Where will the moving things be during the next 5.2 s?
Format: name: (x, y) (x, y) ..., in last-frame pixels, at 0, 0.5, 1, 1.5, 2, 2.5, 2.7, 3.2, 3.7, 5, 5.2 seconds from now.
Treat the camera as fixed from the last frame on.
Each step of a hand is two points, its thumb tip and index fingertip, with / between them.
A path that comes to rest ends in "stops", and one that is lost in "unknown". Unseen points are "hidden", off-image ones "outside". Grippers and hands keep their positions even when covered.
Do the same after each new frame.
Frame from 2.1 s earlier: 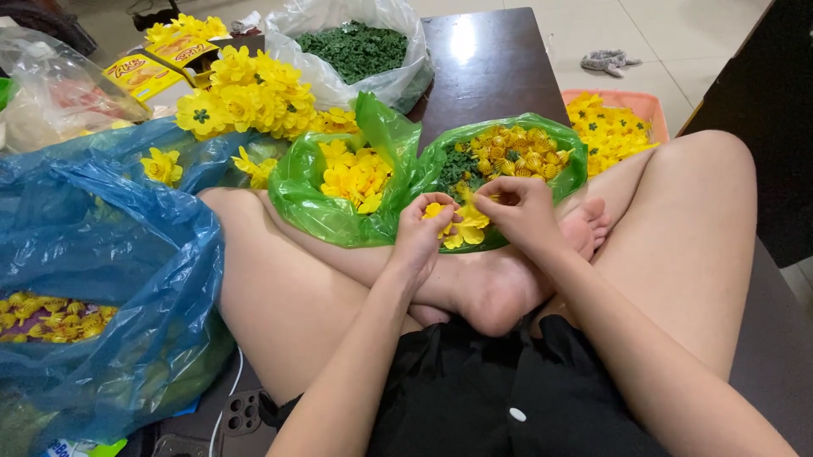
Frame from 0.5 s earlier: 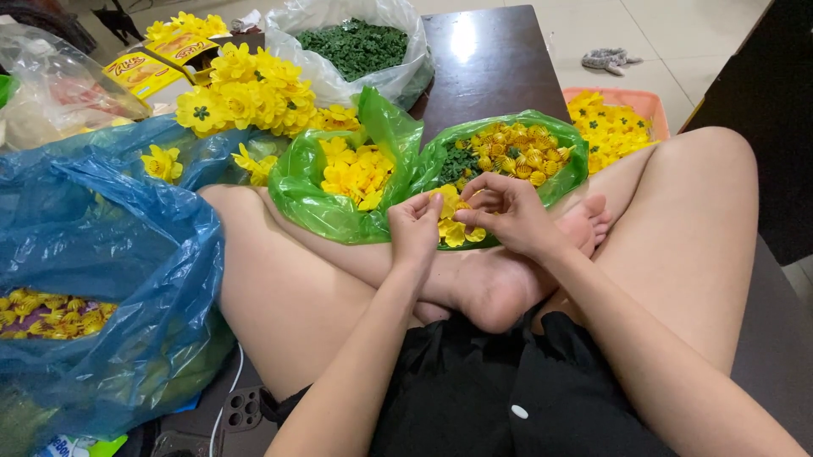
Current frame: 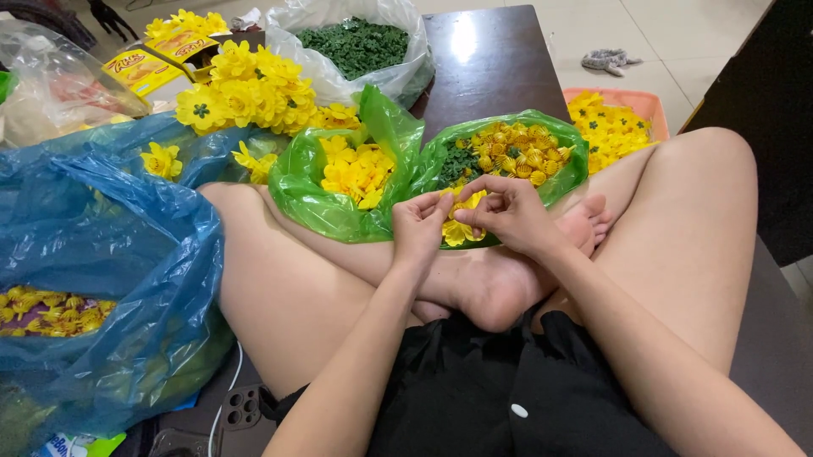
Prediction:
yellow artificial flower: (462, 199) (464, 202) (465, 199) (466, 203) (467, 205) (470, 206) (470, 202) (504, 177) (498, 179) (525, 150) (518, 146)
left hand: (446, 195)/(449, 192) (449, 198)/(450, 193) (451, 205)/(457, 192) (450, 211)/(463, 194) (454, 210)/(468, 194) (455, 212)/(470, 192) (458, 212)/(471, 192) (481, 242)/(466, 221) (455, 218)/(458, 207) (409, 193)/(398, 192) (421, 199)/(416, 189)
right hand: (459, 218)/(458, 199) (458, 217)/(458, 201) (458, 212)/(463, 198) (455, 214)/(463, 185) (459, 211)/(456, 199) (465, 208)/(462, 203) (465, 207)/(465, 200) (492, 173)/(494, 160) (482, 176)/(488, 175) (520, 163)/(550, 145) (512, 162)/(538, 139)

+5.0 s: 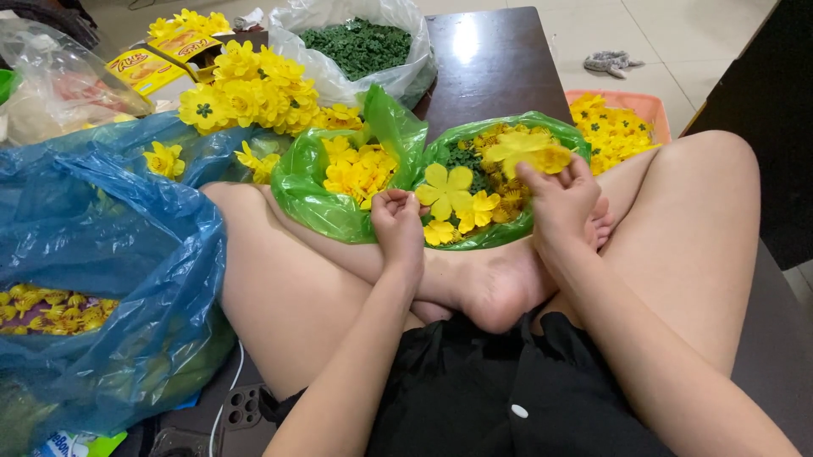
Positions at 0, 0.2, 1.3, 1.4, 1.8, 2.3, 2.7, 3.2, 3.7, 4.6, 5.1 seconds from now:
yellow artificial flower: (526, 152) (519, 148) (456, 199) (456, 201) (456, 202) (451, 197) (454, 197) (456, 201) (468, 199) (491, 179) (462, 186)
left hand: (411, 194)/(399, 193) (423, 200)/(417, 191) (448, 201)/(448, 199) (447, 202)/(448, 199) (448, 202)/(448, 197) (441, 196)/(438, 195) (444, 195)/(444, 190) (449, 200)/(448, 192) (451, 205)/(454, 190) (416, 222)/(430, 185) (443, 181)/(432, 176)
right hand: (521, 165)/(551, 147) (513, 164)/(539, 142) (460, 216)/(459, 196) (463, 224)/(464, 207) (463, 221)/(468, 208) (460, 217)/(467, 201) (456, 223)/(462, 203) (459, 219)/(466, 204) (461, 211)/(487, 188) (494, 180)/(502, 169) (473, 195)/(482, 180)

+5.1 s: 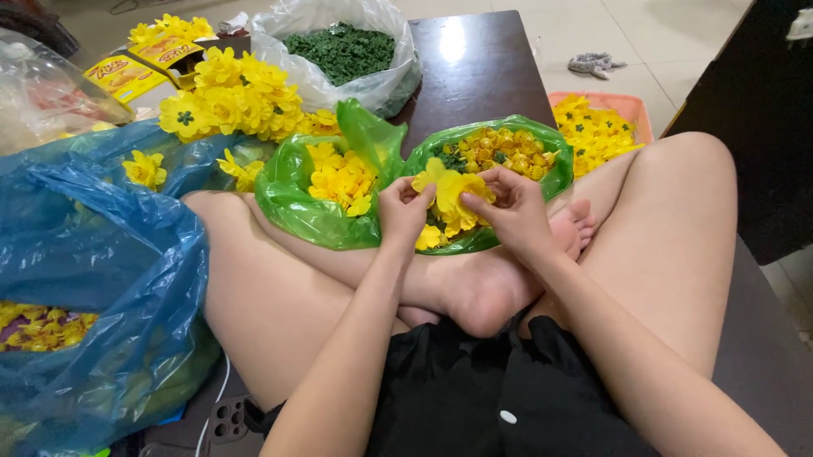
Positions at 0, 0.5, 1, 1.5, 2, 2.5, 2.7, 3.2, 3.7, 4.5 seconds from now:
yellow artificial flower: (452, 190) (456, 199) (456, 202) (457, 196) (460, 189) (467, 185) (469, 184) (479, 178) (465, 194) (436, 183)
left hand: (434, 186)/(424, 180) (447, 202)/(441, 188) (449, 209)/(448, 191) (452, 205)/(449, 193) (454, 199)/(452, 192) (453, 201)/(447, 187) (452, 201)/(446, 186) (441, 188)/(434, 187) (456, 199)/(452, 203) (431, 191)/(433, 190)
right hand: (462, 199)/(471, 184) (455, 213)/(459, 198) (460, 212)/(468, 201) (460, 215)/(472, 202) (460, 202)/(477, 194) (466, 195)/(489, 163) (464, 195)/(484, 164) (469, 183)/(499, 156) (452, 205)/(475, 165) (493, 176)/(498, 156)

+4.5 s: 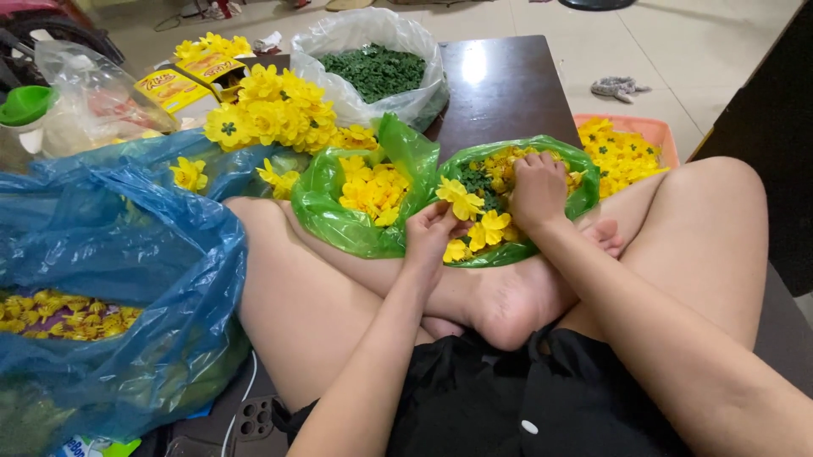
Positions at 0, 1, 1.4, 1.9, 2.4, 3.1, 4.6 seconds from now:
yellow artificial flower: (460, 198) (461, 203) (460, 203) (469, 209) (475, 212) stops
green plastic calyx: hidden hidden hidden (495, 202) (482, 212) (485, 214) (487, 208)
left hand: (455, 205)/(456, 204) (456, 208)/(459, 208) (458, 208)/(460, 207) (466, 216)/(469, 206) (472, 219)/(474, 207) stops
right hand: (514, 193)/(520, 173) (532, 191)/(532, 187) (520, 166)/(525, 166) (495, 199)/(497, 207) (485, 206)/(486, 213) (490, 207)/(489, 221) (490, 210)/(499, 203)

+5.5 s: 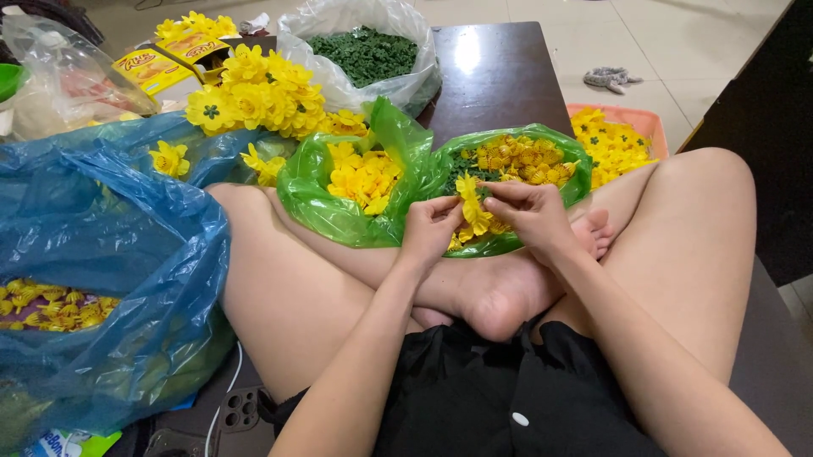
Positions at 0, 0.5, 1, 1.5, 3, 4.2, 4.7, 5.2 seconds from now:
blue plastic bag of flower centers: (107, 286) (107, 286) (107, 286) (107, 286) (107, 286) (91, 273) (110, 263) (122, 248)
left hand: (466, 206)/(463, 199) (470, 208)/(466, 200) (469, 206)/(466, 202) (462, 206)/(460, 203) (346, 194)/(339, 160) (118, 249)/(115, 237) (235, 201)/(198, 219) (252, 188)/(241, 191)

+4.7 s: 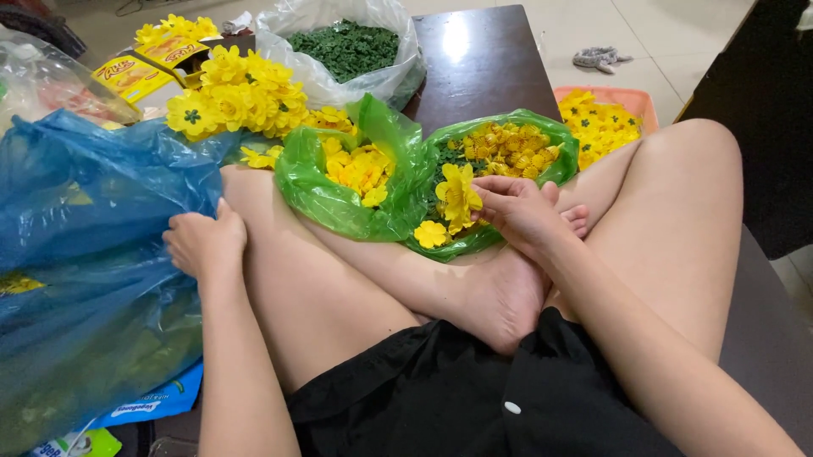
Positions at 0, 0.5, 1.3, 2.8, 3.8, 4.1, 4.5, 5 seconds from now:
blue plastic bag of flower centers: (95, 273) (102, 258) (119, 258) (116, 279) (108, 297) stops
left hand: (221, 204)/(185, 224) (236, 191)/(226, 194) (264, 184)/(243, 172) (179, 252)/(181, 287) unknown

